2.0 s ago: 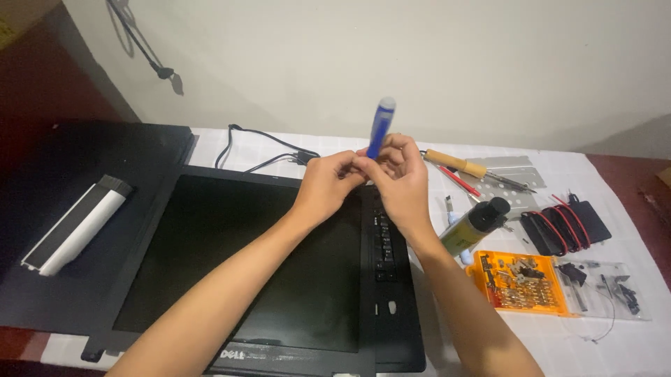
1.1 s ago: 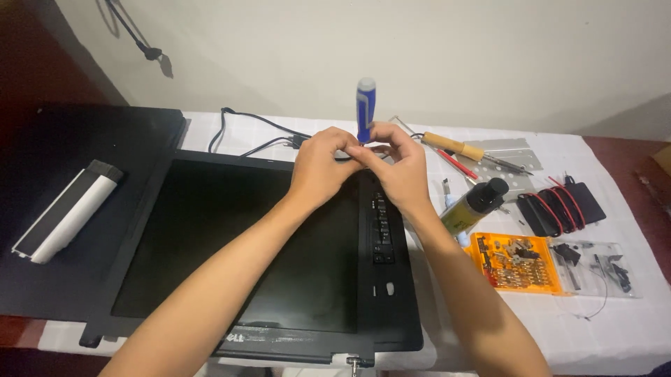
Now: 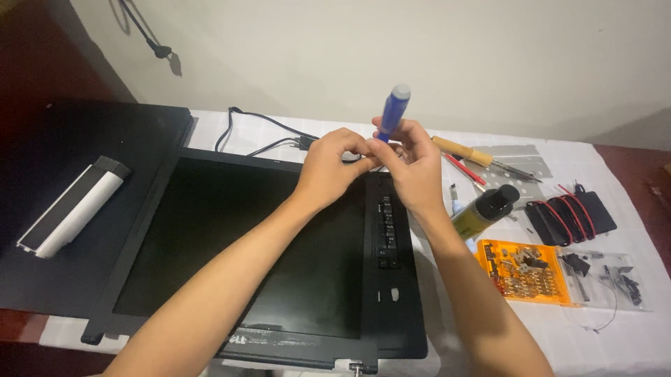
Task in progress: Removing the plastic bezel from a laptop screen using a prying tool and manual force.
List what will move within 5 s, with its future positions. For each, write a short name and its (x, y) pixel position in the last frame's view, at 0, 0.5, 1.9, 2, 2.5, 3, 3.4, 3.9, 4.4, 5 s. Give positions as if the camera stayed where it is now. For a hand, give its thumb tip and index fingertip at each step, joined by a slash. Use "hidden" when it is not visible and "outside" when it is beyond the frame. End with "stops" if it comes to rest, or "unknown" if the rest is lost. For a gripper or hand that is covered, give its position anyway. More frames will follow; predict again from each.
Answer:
blue-handled screwdriver: (388, 126) (369, 113) (354, 128) (351, 125) (331, 111) (329, 112) (328, 113) (331, 114) (358, 121) (370, 124)
left hand: (374, 162)/(372, 154) (371, 152)/(369, 147) (380, 161)/(359, 158) (379, 157)/(356, 155) (365, 136)/(346, 145) (366, 138)/(346, 146) (364, 138)/(345, 146) (367, 140)/(348, 147) (378, 158)/(361, 155) (379, 163)/(376, 154)
right hand: (369, 142)/(378, 125) (384, 163)/(379, 155) (372, 175)/(376, 177) (370, 177)/(376, 180) (373, 180)/(371, 182) (377, 173)/(376, 177) (378, 179)/(377, 181) (383, 173)/(381, 174) (381, 174)/(381, 172) (355, 140)/(373, 126)

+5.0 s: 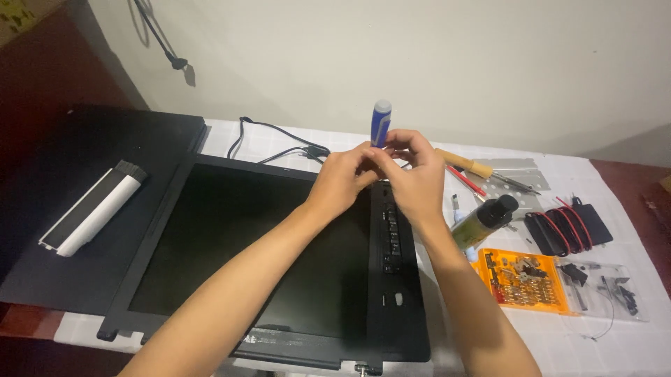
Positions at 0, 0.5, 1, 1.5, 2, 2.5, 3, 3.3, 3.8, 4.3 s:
blue-handled screwdriver: (379, 136) (394, 129) (376, 127) (356, 119) (351, 118) (350, 117) (352, 118) (355, 110) (236, 112) (240, 160)
Dell laptop screen with black bezel: (258, 253) (258, 253) (258, 253) (258, 253) (258, 253) (258, 253) (258, 253) (258, 253) (257, 258) (279, 271)
left hand: (386, 173)/(383, 164) (377, 169)/(381, 160) (379, 169)/(376, 162) (371, 158)/(363, 157) (369, 157)/(359, 158) (369, 156)/(359, 158) (370, 156)/(361, 158) (373, 150)/(363, 156) (247, 156)/(245, 157) (257, 192)/(258, 197)
right hand: (364, 151)/(381, 138) (373, 146)/(387, 129) (380, 147)/(387, 143) (383, 187)/(378, 185) (381, 184)/(375, 181) (383, 183)/(379, 180) (458, 258)/(446, 259) (527, 279)/(514, 278) (513, 289)/(500, 281) (383, 244)/(378, 226)

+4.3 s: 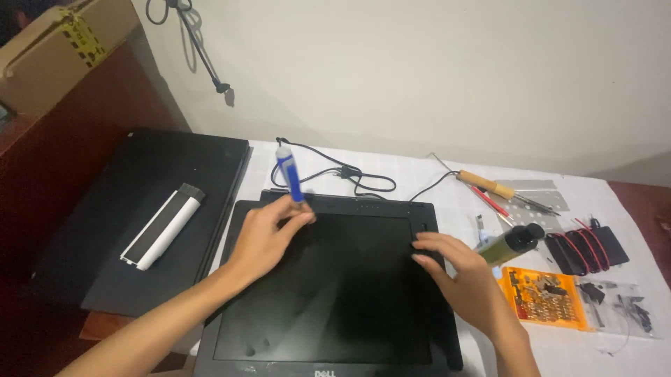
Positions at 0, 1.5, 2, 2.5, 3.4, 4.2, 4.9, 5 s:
blue-handled screwdriver: (295, 186) (368, 172) (373, 170) (367, 172) (361, 169) (349, 163) (343, 171) (345, 183)
Dell laptop screen with black bezel: (327, 285) (331, 270) stops
left hand: (309, 215)/(308, 219) (364, 198)/(360, 198) (368, 194)/(363, 190) (370, 196)/(357, 193) (368, 192)/(357, 191) (362, 188)/(348, 188) (362, 187)/(356, 186) (374, 194)/(366, 204)
right hand: (419, 263)/(413, 246) (355, 190)/(363, 173) (352, 190)/(361, 163) (350, 191)/(353, 173) (354, 185)/(357, 168) (360, 209)/(365, 207) (486, 291)/(478, 286) (536, 296)/(529, 302)

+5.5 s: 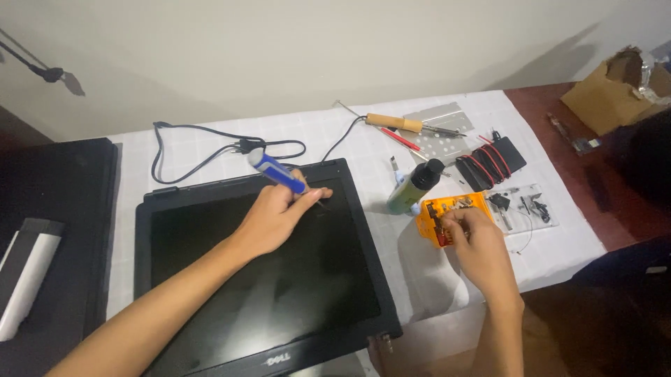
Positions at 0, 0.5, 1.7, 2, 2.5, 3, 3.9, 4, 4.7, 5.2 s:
blue-handled screwdriver: (285, 178) (185, 152) (209, 132) (220, 136) (221, 136) (213, 139) stops
Dell laptop screen with black bezel: (258, 268) (274, 254) stops
left hand: (318, 191)/(307, 203) (232, 167)/(238, 179) (229, 166)/(218, 164) (223, 166)/(225, 160) (223, 171)/(222, 163) stops
right hand: (450, 220)/(443, 222) (452, 223)/(447, 222) (195, 145)/(199, 127) (212, 137)/(204, 132) (210, 158)/(214, 142) (199, 172)/(197, 145) (198, 160)/(197, 146) (200, 169)/(199, 145) (201, 160)/(203, 151) (198, 161)/(198, 146)

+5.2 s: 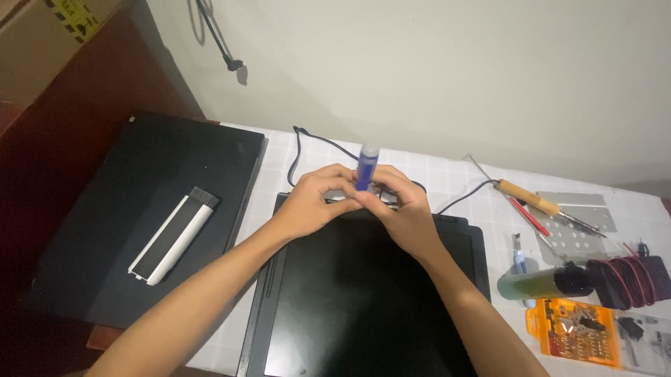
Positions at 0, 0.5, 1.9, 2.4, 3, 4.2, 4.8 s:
blue-handled screwdriver: (365, 175) (360, 176) (330, 161) (330, 183) (333, 184) (281, 141) (291, 150)
left hand: (363, 207)/(361, 201) (364, 205)/(351, 200) (357, 193)/(347, 194) (364, 210)/(361, 211) (348, 197)/(333, 195) (301, 142)/(296, 170) (310, 153)/(310, 169)
right hand: (350, 195)/(354, 181) (350, 197)/(353, 180) (355, 211)/(354, 209) (371, 220)/(374, 222) (592, 352)/(583, 361) (386, 282)/(398, 234) (405, 269)/(407, 237)

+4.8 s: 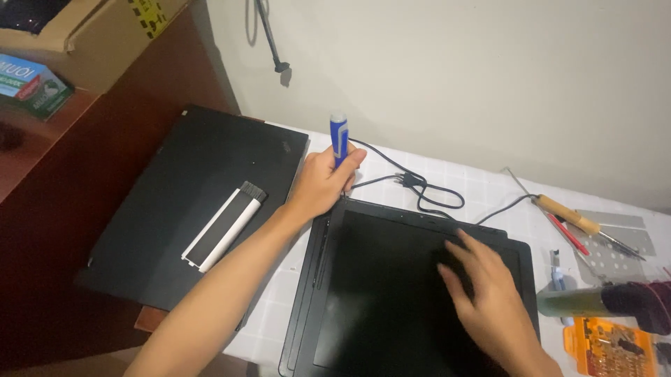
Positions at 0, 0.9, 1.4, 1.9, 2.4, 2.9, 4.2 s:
blue-handled screwdriver: (341, 150) (359, 158) (355, 166) (363, 160) (360, 163) (357, 164) (364, 160)
left hand: (360, 153)/(357, 170) (369, 185)/(359, 191) (365, 191)/(359, 192) (361, 203)/(364, 189) (358, 200)/(361, 190) (356, 202)/(350, 195) (358, 201)/(353, 194)
right hand: (443, 274)/(445, 243) (348, 163)/(360, 154) (353, 168)/(343, 172) (356, 164)/(348, 156) (348, 178)/(357, 162) (347, 183)/(347, 172) (349, 184)/(347, 157)

